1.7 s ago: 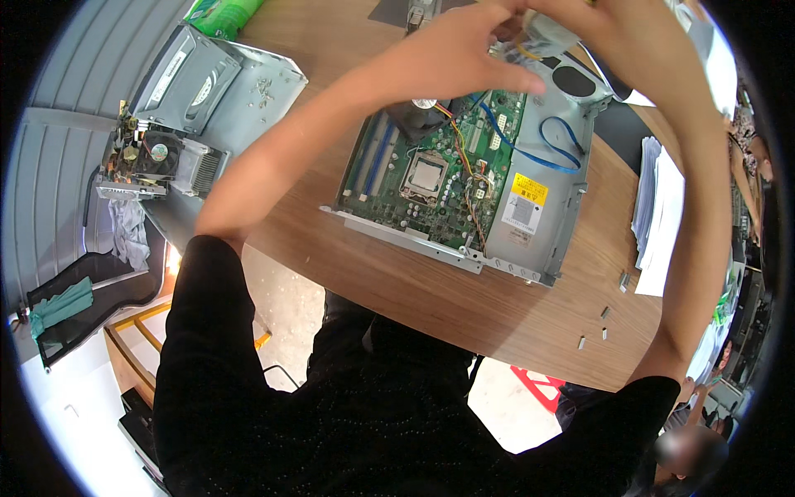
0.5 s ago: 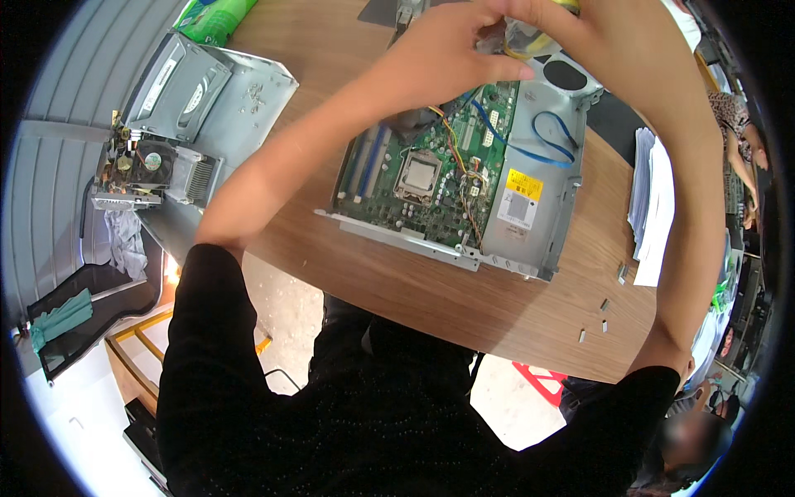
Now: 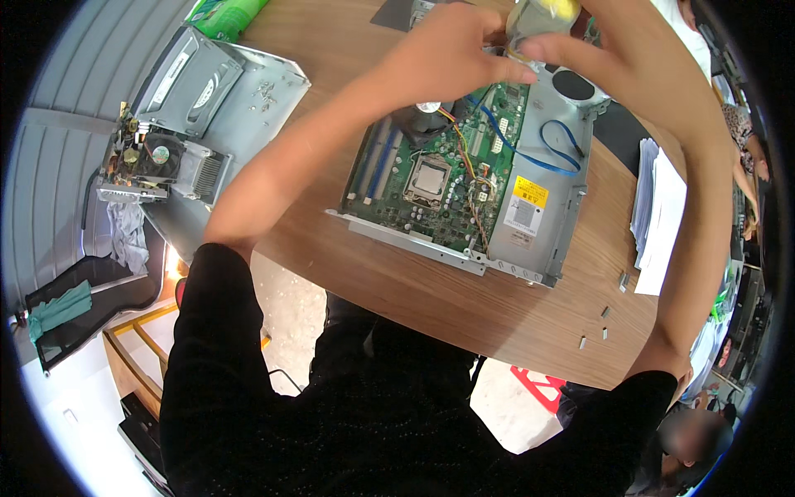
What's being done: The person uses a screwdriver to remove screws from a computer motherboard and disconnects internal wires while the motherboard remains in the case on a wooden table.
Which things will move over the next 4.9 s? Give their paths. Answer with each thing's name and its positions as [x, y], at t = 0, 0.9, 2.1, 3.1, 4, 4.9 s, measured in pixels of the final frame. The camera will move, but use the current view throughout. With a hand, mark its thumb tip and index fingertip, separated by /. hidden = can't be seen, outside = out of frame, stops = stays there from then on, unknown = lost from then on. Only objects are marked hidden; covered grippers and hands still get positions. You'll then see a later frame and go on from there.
long screwdriver with plastic-wrapped yellow handle: [527, 35] [561, 65] [667, 224] [654, 156] [656, 162] [616, 72]
left hand: [528, 83]/[526, 48] [302, 36]/[300, 30] [339, 43]/[342, 40] [516, 87]/[521, 78] [525, 85]/[526, 80] [519, 83]/[522, 79]
right hand: [540, 37]/[561, 2] [578, 17]/[604, 11] [724, 240]/[710, 234] [712, 181]/[690, 183] [713, 189]/[693, 191] [628, 54]/[635, 55]

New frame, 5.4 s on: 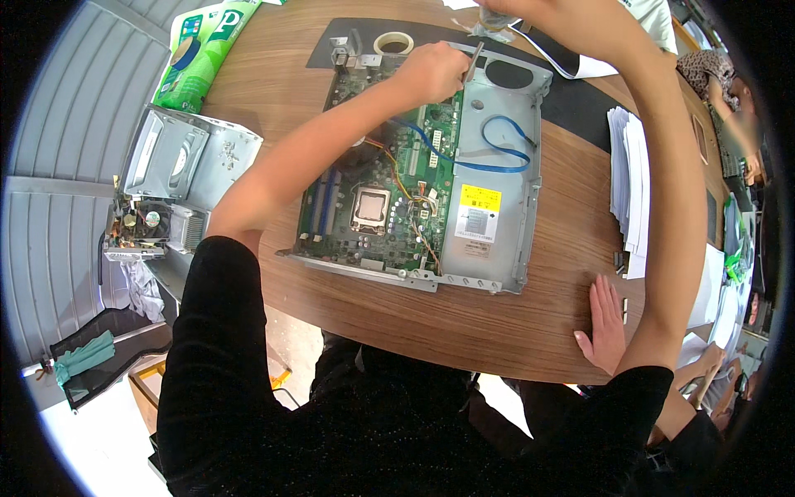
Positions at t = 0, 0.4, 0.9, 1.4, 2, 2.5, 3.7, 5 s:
long screwdriver with plastic-wrapped yellow handle: [488, 22] [489, 17] [497, 21] [519, 27] [499, 13] [496, 4] [505, 13] outside
left hand: [455, 81]/[462, 76] [479, 65]/[467, 58] [487, 39]/[483, 31] [528, 41]/[526, 6] [528, 26]/outside [529, 46]/[514, 10] [516, 48]/[499, 21] [341, 157]/[341, 121]
right hand: [471, 6]/outside outside outside outside outside outside outside outside

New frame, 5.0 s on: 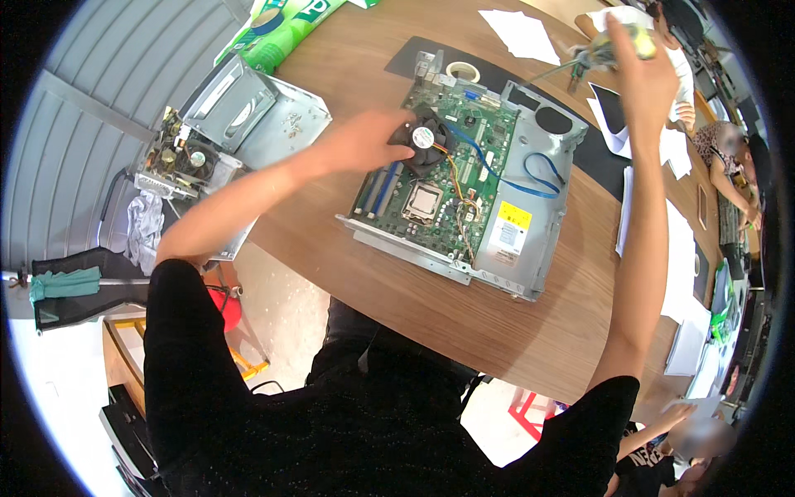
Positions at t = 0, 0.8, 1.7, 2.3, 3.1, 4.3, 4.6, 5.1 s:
long screwdriver with plastic-wrapped yellow handle: [589, 57] [633, 284] [626, 301] [621, 305] [621, 301] [574, 305] [558, 309] [568, 83]
black cooling fan: [422, 139] [468, 165] stops
small silver screw: hidden hidden hidden hidden [305, 133] [397, 213] [402, 199] [424, 55]
left hand: [409, 153]/[415, 123] [273, 130]/[273, 124] [287, 126]/[288, 120] [283, 129]/[286, 121] [298, 131]/[299, 127] [386, 221]/[390, 209] [390, 202]/[397, 193] [417, 60]/[423, 56]
right hand: [605, 23]/[621, 36] [685, 305]/[684, 288] [677, 320]/[666, 298] [672, 322]/[661, 303] [672, 315]/[661, 296] [636, 351]/[623, 311] [608, 379]/[626, 328] [639, 100]/[618, 97]

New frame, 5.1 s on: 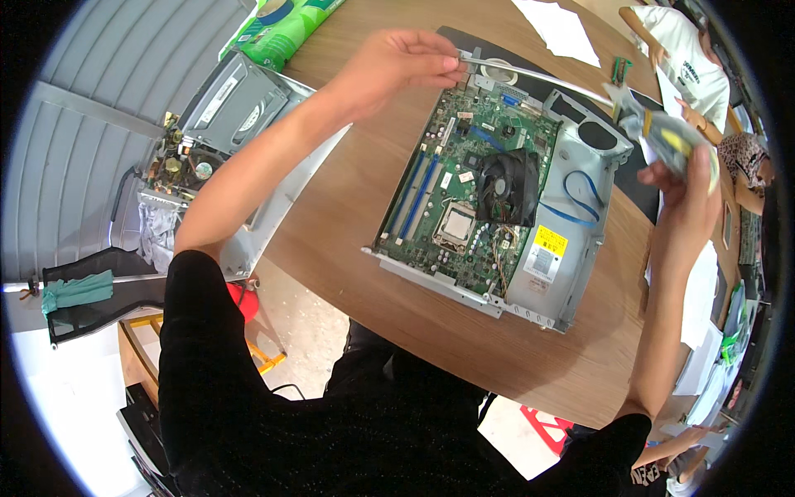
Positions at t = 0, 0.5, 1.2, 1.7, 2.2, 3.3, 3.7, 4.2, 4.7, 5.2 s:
long screwdriver with plastic-wrapped yellow handle: [625, 109] [596, 91] [593, 108] [594, 112] [596, 116] [528, 78] [520, 69] [489, 36] [474, 14] [473, 11]
small silver screw: [460, 58] [459, 58] [453, 50] [453, 55] [457, 52] [448, 88] [449, 88] hidden hidden hidden
left hand: [451, 64]/[458, 58] [449, 54]/[457, 54] [437, 50]/[452, 49] [439, 53]/[453, 51] [445, 53]/[456, 49] [437, 88]/[445, 80] [441, 90]/[447, 81] [454, 43]/[451, 25] [475, 13]/outside [473, 30]/[475, 2]
right hand: [701, 149]/[675, 133] [653, 112]/[634, 99] [652, 139]/[628, 122] [653, 144]/[627, 126] [652, 144]/[627, 133] [570, 66]/[579, 72] [555, 55]/[572, 57] [439, 10]/outside outside outside

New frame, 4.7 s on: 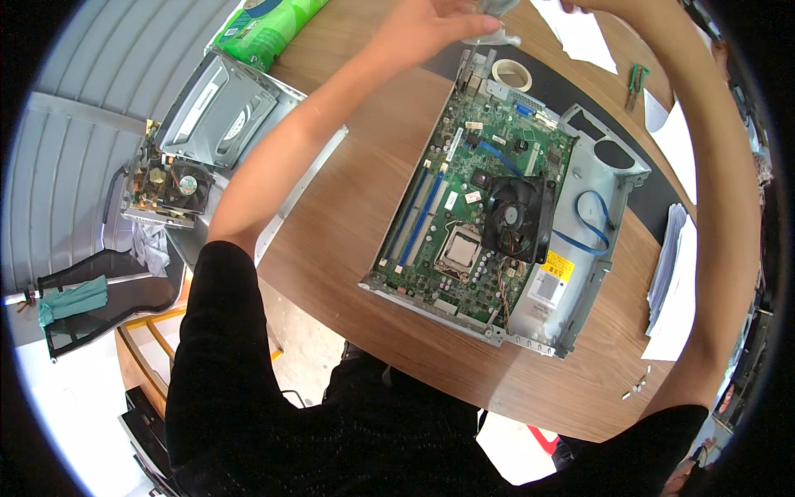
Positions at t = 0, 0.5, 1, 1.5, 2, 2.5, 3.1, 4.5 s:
left hand: [491, 10]/outside [486, 29]/outside [496, 34]/outside [501, 41]/[501, 8] [507, 41]/[506, 15] [500, 35]/[503, 15] [502, 32]/[497, 0] [518, 34]/[497, 18]

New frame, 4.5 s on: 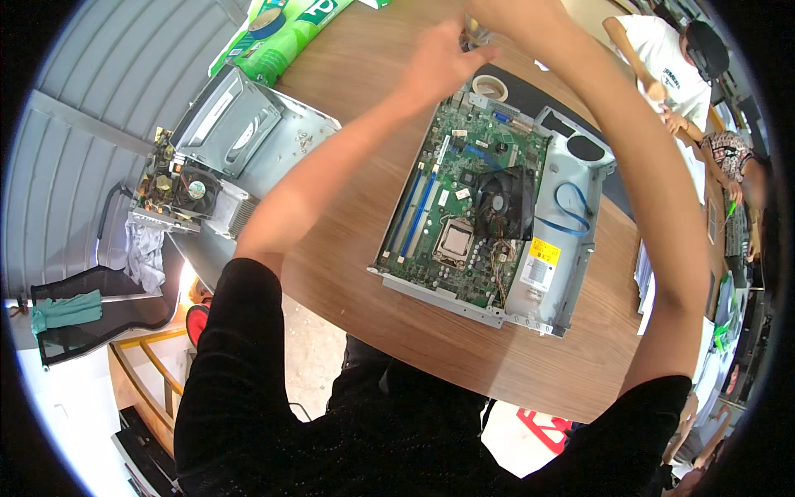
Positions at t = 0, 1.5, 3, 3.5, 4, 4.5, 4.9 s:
long screwdriver with plastic-wrapped yellow handle: [475, 34] [601, 362] [608, 199] [584, 232] [584, 244] [586, 235] [581, 180]
small silver screw: hidden hidden [445, 147] [443, 180] [446, 193] [441, 197] [441, 172]
left hand: [495, 50]/[477, 38] [289, 154]/[295, 144] [440, 160]/[442, 156] [435, 191]/[437, 179] [440, 199]/[445, 190] [430, 198]/[438, 193] [432, 178]/[436, 169]
right hand: [461, 2]/outside [663, 354]/[648, 336] [696, 231]/[664, 206] [664, 249]/[638, 231] [658, 258]/[635, 241] [661, 253]/[643, 224] [640, 160]/[621, 187]

